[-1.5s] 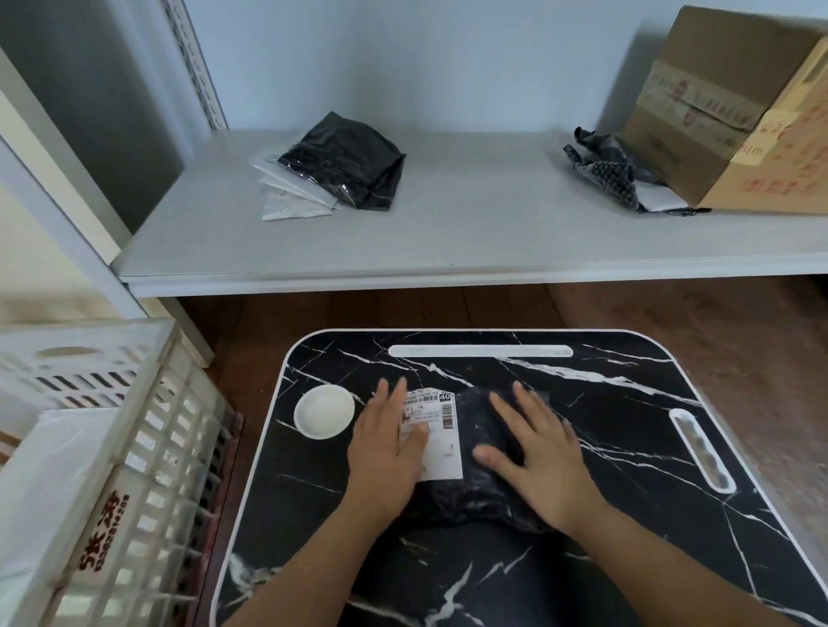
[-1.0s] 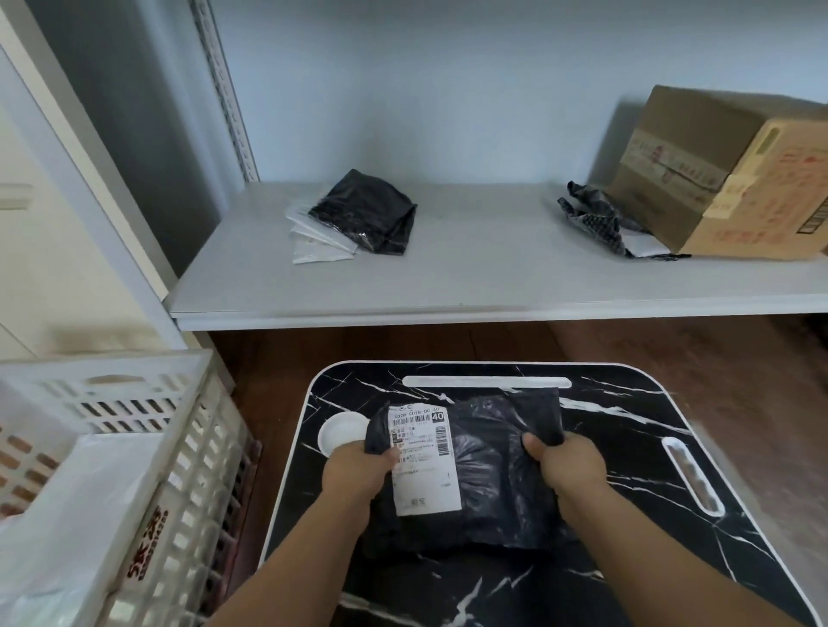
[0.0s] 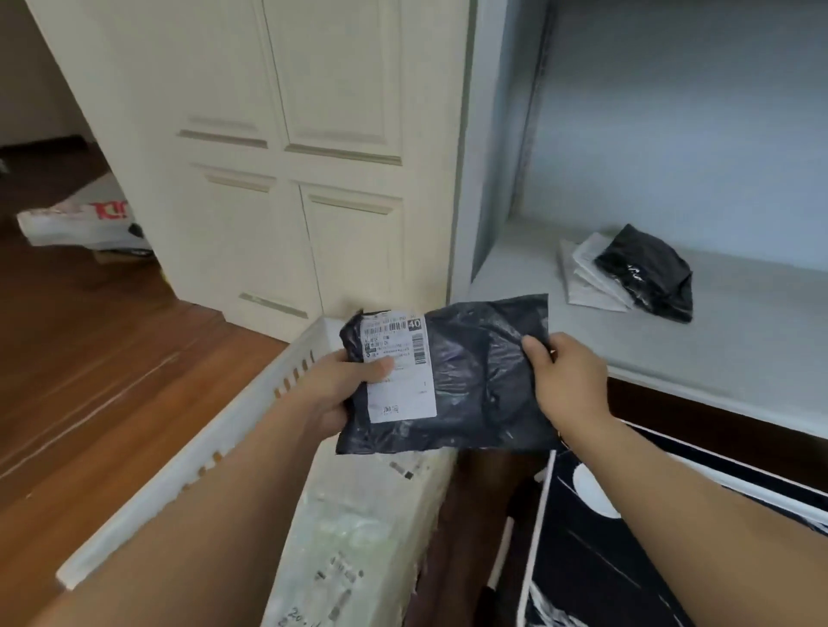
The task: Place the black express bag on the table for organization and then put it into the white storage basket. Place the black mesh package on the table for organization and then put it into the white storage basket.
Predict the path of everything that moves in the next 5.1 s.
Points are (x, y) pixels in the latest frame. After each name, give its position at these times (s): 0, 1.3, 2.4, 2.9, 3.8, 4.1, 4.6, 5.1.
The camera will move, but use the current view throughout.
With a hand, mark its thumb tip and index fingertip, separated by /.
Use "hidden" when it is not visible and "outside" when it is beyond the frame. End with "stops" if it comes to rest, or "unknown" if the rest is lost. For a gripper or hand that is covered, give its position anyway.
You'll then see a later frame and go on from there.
larger black express bag: (446, 378) (255, 543) (247, 562) hidden hidden hidden hidden hidden
black mesh package: outside outside outside outside outside outside (799, 383) (779, 365)
left hand: (394, 372)/(396, 358) (249, 549)/(209, 527) (301, 517)/(267, 519) (469, 349)/(451, 348) outside outside (793, 345)/(804, 330) (781, 334)/(769, 317)
right hand: (527, 332)/(532, 363) (322, 528)/(318, 514) (347, 536)/(342, 530) (535, 413)/(540, 410) outside outside outside outside

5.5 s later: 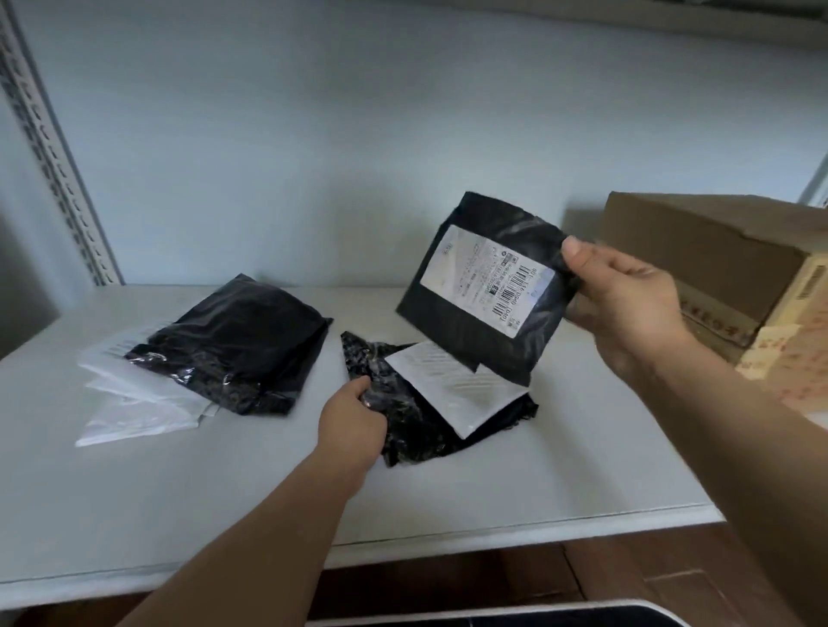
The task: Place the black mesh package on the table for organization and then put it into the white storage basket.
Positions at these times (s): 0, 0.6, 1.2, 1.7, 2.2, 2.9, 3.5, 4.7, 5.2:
smaller black express bag: (489, 284) outside outside outside outside outside outside outside outside
black mesh package: (420, 407) (239, 563) outside outside outside stops
small white padded package: (455, 385) (336, 583) outside outside stops
left hand: (368, 418)/(363, 373) outside/(138, 612) outside outside outside outside outside outside outside
right hand: (555, 245)/(555, 253) outside outside outside outside outside outside outside outside

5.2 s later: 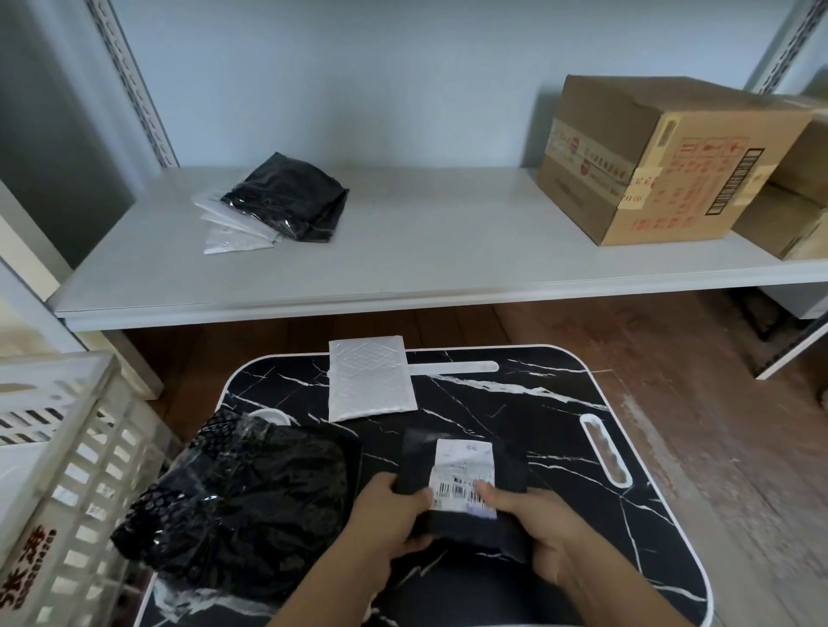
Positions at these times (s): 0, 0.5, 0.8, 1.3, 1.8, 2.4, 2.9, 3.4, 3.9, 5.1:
smaller black express bag: (463, 489) (454, 483) (456, 486) (458, 486) (478, 494) outside outside outside outside hidden
black mesh package: (243, 504) (243, 504) (243, 504) (243, 504) (243, 504) (243, 504) (243, 504) (243, 504) (243, 504) (283, 438)
left hand: (428, 493)/(421, 483) (417, 500)/(422, 507) (419, 513)/(416, 527) (412, 505)/(397, 513) (436, 500)/(435, 480) outside outside outside outside (202, 457)/(203, 444)
right hand: (471, 503)/(470, 498) (433, 487)/(422, 462) (429, 502)/(417, 475) (427, 503)/(419, 480) (481, 502)/(491, 492) outside/(22, 417) outside outside outside (359, 449)/(350, 428)

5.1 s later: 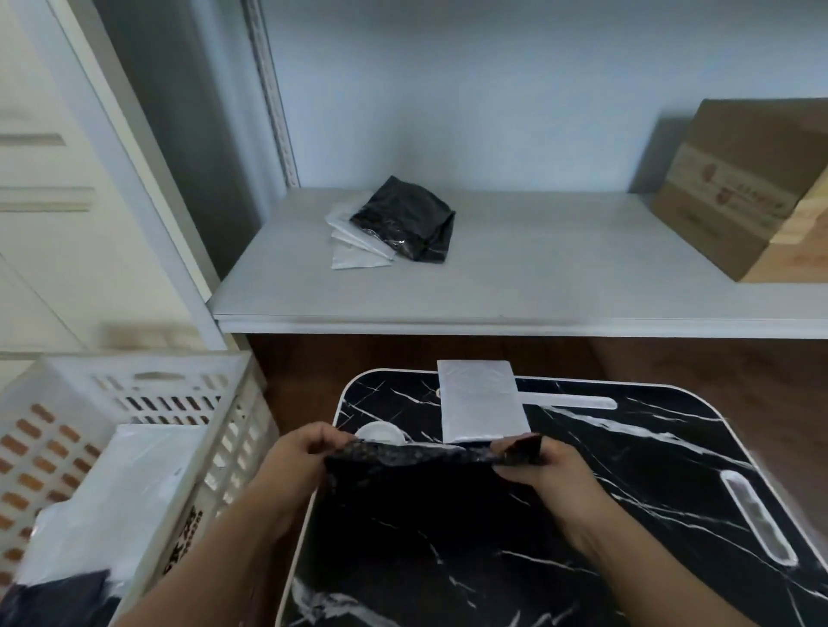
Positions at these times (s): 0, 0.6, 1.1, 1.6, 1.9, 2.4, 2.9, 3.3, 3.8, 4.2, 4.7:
black mesh package: (427, 459) (465, 525) (464, 524) (459, 529) (463, 533) (476, 534) (468, 498) (464, 523) (449, 518) (449, 518) (336, 448)
left hand: (344, 465)/(353, 454) (460, 508)/(453, 481) (461, 514)/(452, 492) (424, 501)/(414, 468) (388, 505)/(364, 524) (396, 518)/(395, 535) (365, 499)/(365, 518) (360, 499)/(353, 521) (421, 523)/(402, 494) (408, 497)/(383, 461) (255, 432)/(239, 440)
right hand: (498, 481)/(492, 457) (479, 504)/(474, 483) (471, 522)/(472, 488) (487, 493)/(498, 448) (533, 532)/(581, 538) (552, 588)/(575, 564) (570, 568)/(582, 558) (568, 521)/(563, 504) (463, 544)/(481, 500) (473, 506)/(500, 460) (409, 422)/(411, 408)

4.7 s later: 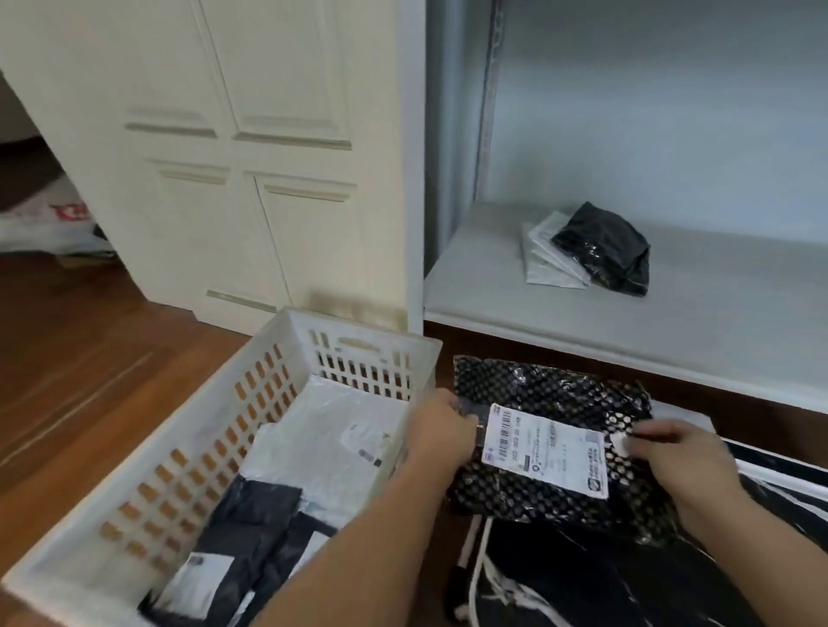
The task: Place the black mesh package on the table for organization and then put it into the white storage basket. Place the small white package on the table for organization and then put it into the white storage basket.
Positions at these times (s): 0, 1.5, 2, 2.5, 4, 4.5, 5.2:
black mesh package: (554, 446) (335, 421) (338, 425) (345, 426) stops
small white padded package: (683, 416) (683, 416) (683, 416) (683, 416) (698, 593) (701, 591) (694, 585)
left hand: (469, 412)/(460, 415) (386, 439)/(377, 407) (381, 439)/(371, 412) (387, 343)/(379, 324) (640, 502)/(659, 493) (687, 560)/(662, 517) (666, 603)/(643, 553)
right hand: (617, 443)/(624, 430) (372, 406)/(384, 388) (375, 405)/(386, 387) (432, 386)/(439, 363) (766, 542)/(750, 510) (705, 579)/(702, 542) outside/(713, 593)

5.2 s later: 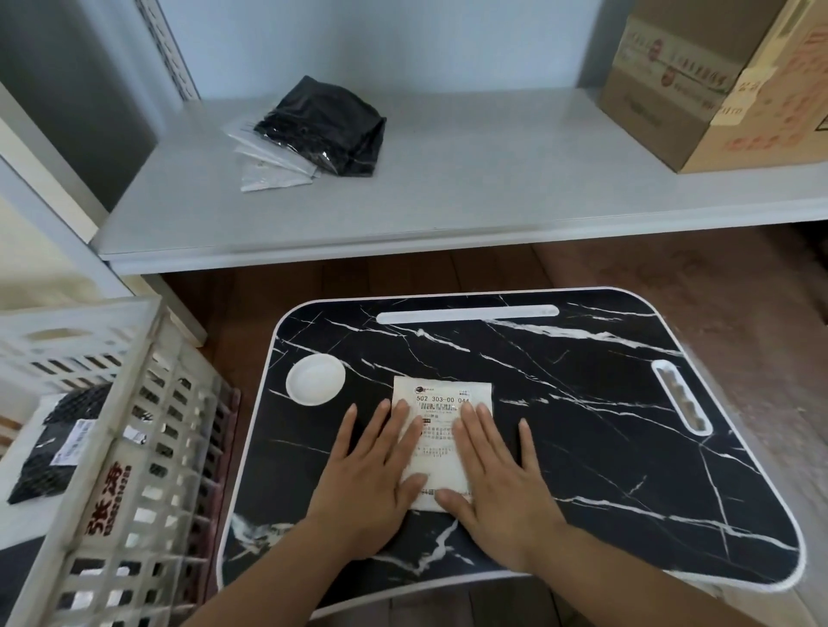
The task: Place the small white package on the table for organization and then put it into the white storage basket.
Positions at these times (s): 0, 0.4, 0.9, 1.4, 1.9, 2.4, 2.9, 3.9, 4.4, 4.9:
small white padded package: (441, 440) (439, 436) (440, 420) (432, 433) (313, 358) outside outside outside outside hidden
left hand: (419, 467)/(408, 429) (427, 457)/(412, 415) (423, 431)/(406, 389) (410, 418)/(399, 402) (338, 349)/(340, 346) outside (7, 571)/(5, 550) (101, 598)/(124, 574) outside/(2, 385) (240, 231)/(247, 215)
right hand: (440, 482)/(466, 434) (435, 466)/(457, 416) (451, 435)/(463, 380) (445, 426)/(482, 397) (356, 324)/(366, 333) outside (72, 506)/(78, 497) (64, 529)/(76, 517) (26, 396)/(40, 368) (338, 226)/(346, 210)

